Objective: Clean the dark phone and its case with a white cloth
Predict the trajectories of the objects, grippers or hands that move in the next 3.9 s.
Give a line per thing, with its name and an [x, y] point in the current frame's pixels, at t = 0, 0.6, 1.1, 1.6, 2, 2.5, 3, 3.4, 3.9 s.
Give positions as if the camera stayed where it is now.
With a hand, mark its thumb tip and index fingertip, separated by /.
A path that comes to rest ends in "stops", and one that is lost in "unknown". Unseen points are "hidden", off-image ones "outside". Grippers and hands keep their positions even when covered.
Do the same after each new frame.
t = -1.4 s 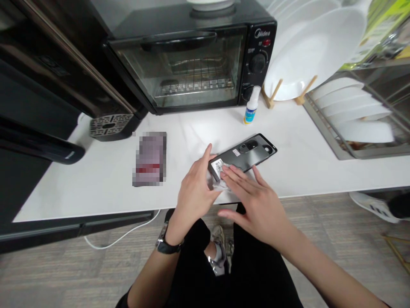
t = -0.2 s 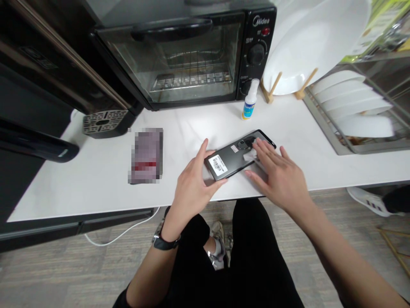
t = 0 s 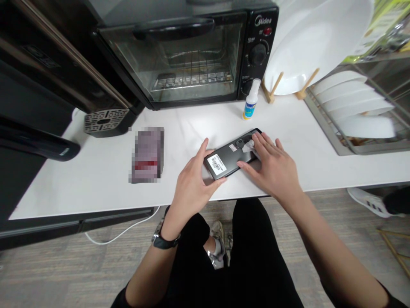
white cleaning cloth: [251, 147] [214, 169] [251, 146] [211, 169] [246, 148] [211, 173] [237, 143] [218, 170] [232, 141]
left hand: [224, 179]/[209, 138] [217, 178]/[205, 138] [223, 177]/[208, 138] [210, 179]/[204, 140] [224, 178]/[209, 139] [209, 178]/[206, 141] [224, 178]/[211, 141] [215, 178]/[207, 141] [224, 177]/[212, 141]
right hand: [238, 162]/[252, 135] [206, 189]/[207, 160] [239, 159]/[254, 133] [204, 186]/[205, 159] [237, 159]/[245, 136] [210, 185]/[206, 160] [227, 150]/[238, 130] [222, 183]/[214, 160] [229, 147]/[234, 129]

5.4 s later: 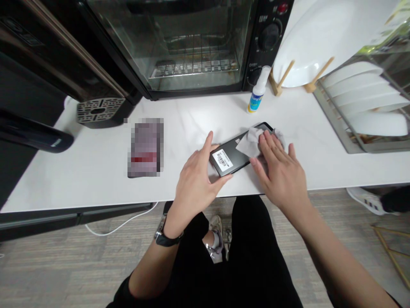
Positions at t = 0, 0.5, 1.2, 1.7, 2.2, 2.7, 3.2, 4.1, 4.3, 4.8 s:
white cleaning cloth: [258, 143] [222, 162] [227, 147] [265, 137] [226, 166] [257, 133] [256, 150] [224, 156] [230, 168] [234, 141]
left hand: [229, 176]/[213, 130] [215, 176]/[211, 133] [223, 173]/[214, 132] [231, 175]/[216, 130] [226, 173]/[215, 131] [229, 175]/[215, 131] [226, 174]/[214, 132] [221, 174]/[213, 135] [221, 175]/[214, 140] [222, 174]/[217, 145]
right hand: [249, 160]/[256, 135] [212, 184]/[211, 158] [214, 168]/[220, 142] [251, 157]/[258, 133] [216, 193]/[215, 161] [230, 156]/[244, 128] [244, 171]/[244, 146] [210, 186]/[210, 157] [226, 188]/[221, 163] [215, 171]/[216, 146]

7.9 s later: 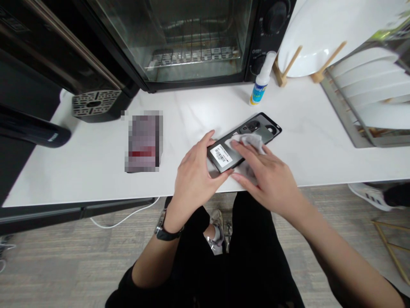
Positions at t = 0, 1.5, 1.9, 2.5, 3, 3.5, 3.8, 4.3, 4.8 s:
white cleaning cloth: [248, 147] [228, 161] [266, 125] [267, 133] [271, 123] [280, 133] [266, 131] [221, 157] [249, 129]
right hand: [232, 175]/[233, 145] [226, 184]/[220, 159] [240, 150]/[248, 123] [251, 158]/[249, 134] [250, 145]/[250, 121] [274, 139]/[268, 127] [264, 135]/[262, 118] [204, 189]/[207, 160] [224, 160]/[232, 130]

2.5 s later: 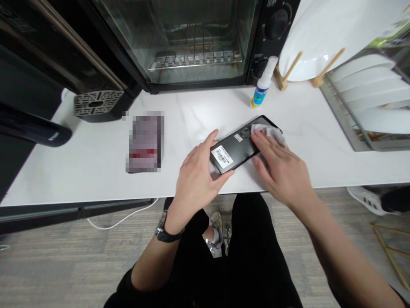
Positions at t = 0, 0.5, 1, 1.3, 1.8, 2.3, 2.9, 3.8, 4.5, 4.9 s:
white cleaning cloth: [268, 136] [272, 125] [280, 136] [267, 134] [222, 159] [251, 132] [259, 131] [227, 157] [221, 157] [221, 157]
left hand: [231, 172]/[220, 131] [228, 172]/[216, 131] [230, 172]/[215, 131] [230, 172]/[216, 131] [222, 171]/[214, 131] [229, 172]/[216, 130] [231, 173]/[216, 130] [229, 172]/[217, 132] [229, 171]/[217, 132] [226, 171]/[215, 133]
right hand: [252, 160]/[250, 136] [251, 147]/[251, 124] [275, 142]/[268, 129] [265, 137]/[263, 121] [206, 190]/[208, 161] [225, 162]/[233, 132] [236, 158]/[246, 128] [219, 181]/[217, 150] [219, 179]/[218, 149] [216, 183]/[213, 154]

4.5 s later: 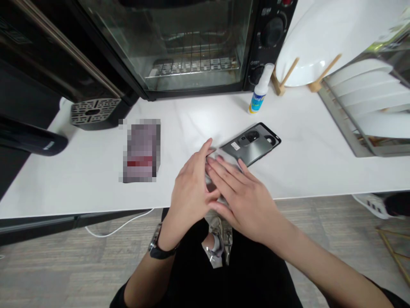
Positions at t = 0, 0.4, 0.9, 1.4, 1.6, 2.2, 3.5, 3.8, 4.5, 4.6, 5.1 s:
dark gray smartphone: [244, 148] [245, 147] [239, 154] [247, 145] [237, 153] [241, 151] [238, 157] [245, 146] [249, 143] [250, 143] [241, 147]
white cleaning cloth: [220, 164] [220, 165] [257, 138] [233, 154] [267, 133] [307, 124] [260, 130] [213, 161] [204, 167] [219, 156] [202, 170]
left hand: [228, 179]/[215, 139] [225, 178]/[213, 140] [227, 179]/[213, 139] [229, 179]/[217, 141] [225, 178]/[215, 140] [221, 174]/[221, 159] [222, 175]/[220, 167] [219, 176]/[218, 169] unknown
right hand: [217, 188]/[216, 156] [214, 192]/[211, 161] [231, 177]/[232, 147] [230, 176]/[225, 151] [259, 147]/[257, 126] [298, 139]/[288, 128] [267, 155]/[239, 135] [234, 179]/[206, 160] [217, 194]/[195, 172] [235, 179]/[216, 154] [215, 197]/[191, 175]

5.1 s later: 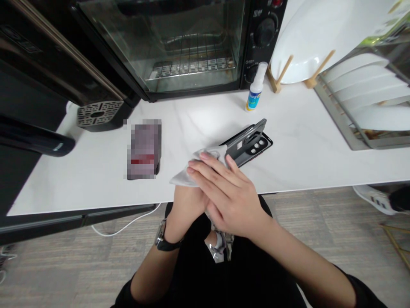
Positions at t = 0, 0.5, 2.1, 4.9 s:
white cleaning cloth: [200, 166] [220, 152] [212, 160] [201, 160]
right hand: [213, 192]/[190, 171] [225, 175]/[211, 151] [222, 176]/[201, 163] [212, 180]/[189, 162]

